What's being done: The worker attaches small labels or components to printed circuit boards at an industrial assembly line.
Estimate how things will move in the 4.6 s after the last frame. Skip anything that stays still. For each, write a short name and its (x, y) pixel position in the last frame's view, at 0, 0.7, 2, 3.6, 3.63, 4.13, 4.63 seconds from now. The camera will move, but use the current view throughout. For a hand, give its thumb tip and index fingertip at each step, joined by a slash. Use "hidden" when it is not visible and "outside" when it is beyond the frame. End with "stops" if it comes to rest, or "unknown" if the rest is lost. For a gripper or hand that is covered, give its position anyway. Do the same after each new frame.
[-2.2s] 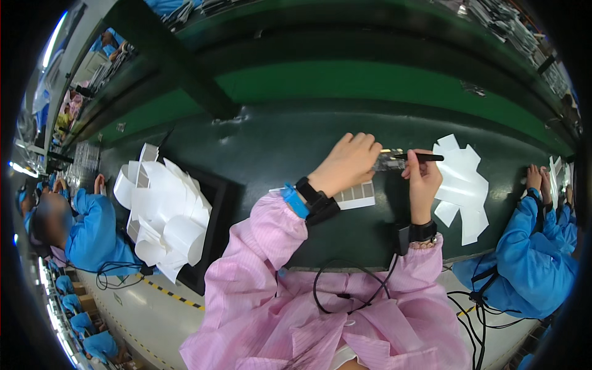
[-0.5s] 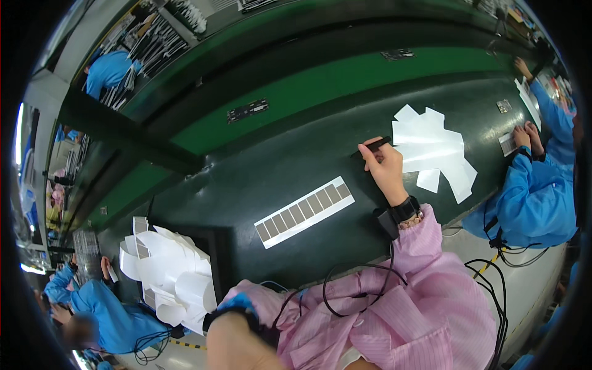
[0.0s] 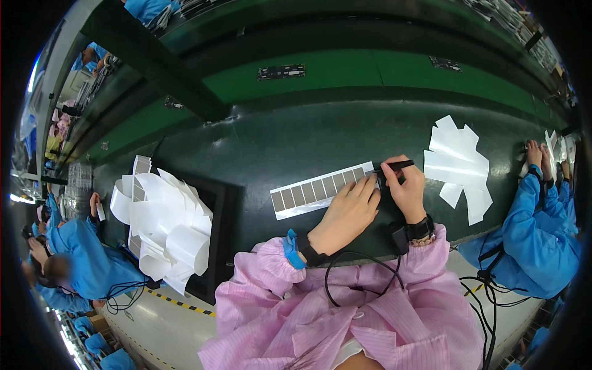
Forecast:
black tweezers: (394, 166) (398, 165) (458, 164) (387, 140) stops
black circuit board: (445, 64) (445, 64) (429, 59) (373, 152) stops
left hand: (374, 212)/(375, 191) (372, 214)/(376, 190) (414, 65)/(408, 48) (365, 195)/(364, 164) stops
right hand: (384, 165)/(386, 164) (386, 165)/(388, 165) (458, 157)/(451, 157) (377, 137)/(379, 139) stops

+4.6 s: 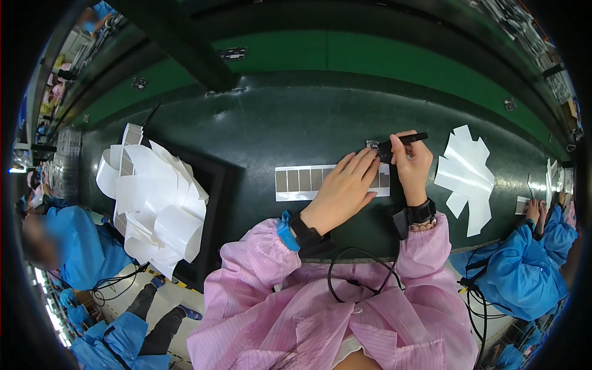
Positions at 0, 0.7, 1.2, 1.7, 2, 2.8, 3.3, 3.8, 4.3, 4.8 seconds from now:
black tweezers: (403, 141) (412, 142) (413, 171) (409, 170) (415, 165) (407, 157) (405, 156) (415, 156) (426, 159) (415, 160)
black circuit board: (391, 151) (391, 151) (393, 151) (393, 151) (393, 151) (393, 152) (392, 152) (394, 154) (395, 98) (304, 36)
right hand: (392, 137)/(393, 139) (401, 138)/(402, 138) (400, 168)/(402, 167) (397, 168)/(399, 169) (401, 162)/(402, 164) (394, 153)/(396, 152) (393, 153)/(395, 151) (404, 151)/(405, 150) (415, 153)/(418, 152) (404, 157)/(407, 156)

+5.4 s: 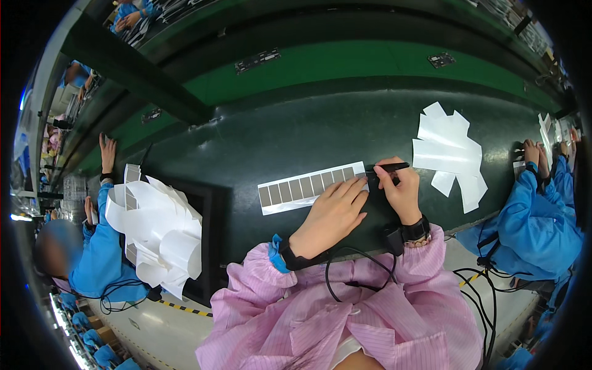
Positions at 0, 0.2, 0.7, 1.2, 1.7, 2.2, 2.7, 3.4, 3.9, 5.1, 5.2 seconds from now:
black tweezers: (388, 168) (389, 170) (389, 170) (398, 164) (452, 137) (458, 140) (449, 137) (380, 127) (370, 136) stops
black circuit board: (441, 60) (441, 60) (441, 60) (441, 60) (441, 60) (423, 57) (398, 108) (363, 148) stops
left hand: (363, 215)/(367, 191) (364, 215)/(367, 190) (364, 214)/(367, 189) (363, 214)/(367, 191) (391, 109)/(383, 103) (408, 69)/(402, 52) (368, 119)/(361, 100) (344, 182)/(346, 163) (351, 189)/(352, 170) stops
right hand: (377, 169)/(379, 167) (377, 170)/(379, 168) (377, 171)/(379, 168) (382, 165)/(383, 165) (448, 131)/(444, 134) (456, 135)/(450, 137) (447, 131)/(442, 134) (370, 125)/(370, 129) (359, 135)/(363, 137) stops

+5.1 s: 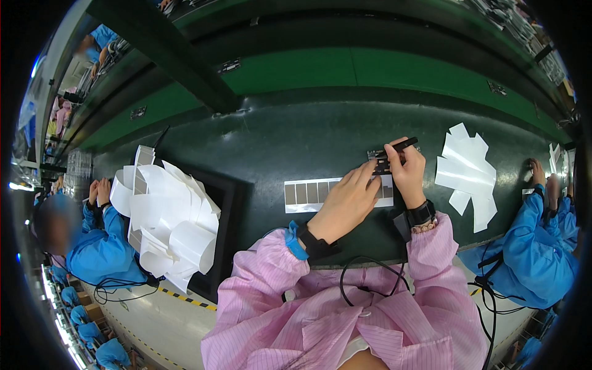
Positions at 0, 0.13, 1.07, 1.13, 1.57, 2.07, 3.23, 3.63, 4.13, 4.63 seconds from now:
black tweezers: (397, 148) (396, 149) (410, 182) (410, 182) (418, 173) (406, 149) (404, 149) (404, 149) (401, 150) (424, 148)
black circuit board: (391, 160) (392, 160) (394, 159) (394, 159) (394, 159) (392, 159) (390, 159) (390, 160) (391, 160) (403, 163)
left hand: (374, 199)/(377, 178) (374, 198)/(377, 175) (381, 225)/(386, 203) (380, 225)/(386, 202) (382, 224)/(386, 203) (377, 208)/(379, 188) (377, 209)/(379, 187) (376, 209)/(378, 187) (377, 207)/(380, 184) (380, 175)/(382, 154)
right hand: (387, 147)/(389, 148) (386, 147)/(389, 148) (400, 181)/(401, 181) (399, 181)/(400, 181) (405, 172)/(405, 172) (397, 148)/(396, 152) (393, 148)/(393, 150) (392, 148)/(392, 151) (389, 151)/(390, 152) (415, 145)/(415, 144)

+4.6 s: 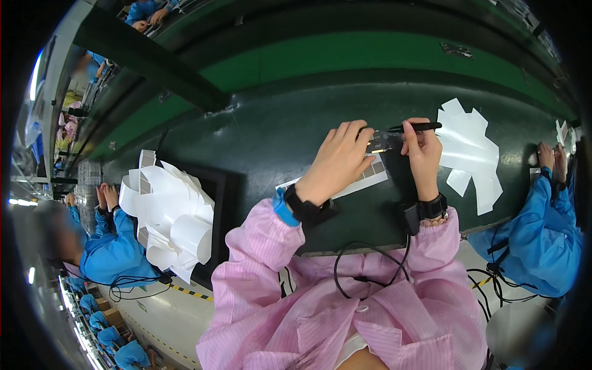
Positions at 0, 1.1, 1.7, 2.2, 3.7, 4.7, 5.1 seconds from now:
black tweezers: (414, 127) (411, 132) (402, 151) (403, 151) (445, 149) (448, 145) (422, 134)
white strip of gray labels: (333, 184) (332, 182) (327, 162) stops
black circuit board: (382, 142) (283, 50) stops
black circuit board: (455, 50) (455, 50) (455, 50) (455, 50) (418, 45) (385, 135) (378, 134)
left hand: (370, 158)/(369, 136) (370, 204)/(368, 180) (373, 199)/(376, 166) (377, 200)/(378, 169) (395, 52)/(391, 40) (361, 142)/(358, 121) (362, 189)/(358, 152)
right hand: (404, 125)/(405, 123) (396, 131)/(398, 130) (392, 150)/(394, 149) (391, 151)/(393, 150) (437, 143)/(434, 143) (442, 137)/(437, 137) (415, 130)/(412, 131)

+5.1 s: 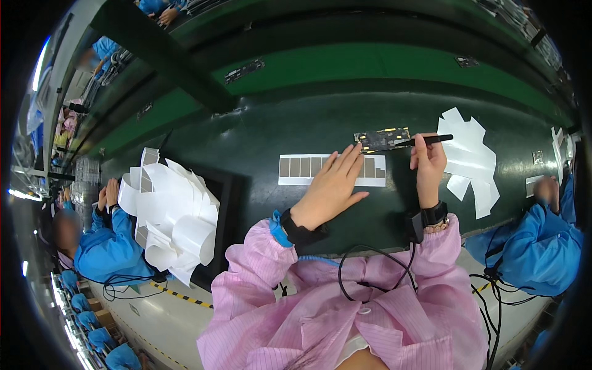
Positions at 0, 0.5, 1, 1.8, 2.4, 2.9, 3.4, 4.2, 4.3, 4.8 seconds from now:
black tweezers: (424, 141) (393, 122) (393, 122) (414, 149) (410, 159) (409, 159) (400, 133) (396, 135) (397, 133) (405, 134)
left hand: (365, 193)/(362, 157) (374, 189)/(366, 152) (372, 188)/(366, 151) (377, 213)/(379, 184) (383, 214)/(385, 181) (383, 211)/(385, 181) (376, 195)/(376, 169) (372, 194)/(371, 168) (374, 191)/(373, 166) (372, 158)/(379, 131)
right hand: (417, 137)/(414, 137) (383, 119)/(384, 124) (381, 121)/(381, 125) (403, 148)/(404, 147) (398, 158)/(400, 158) (397, 158)/(399, 159) (393, 129)/(392, 132) (385, 133)/(386, 135) (385, 133)/(385, 135) (397, 131)/(398, 130)

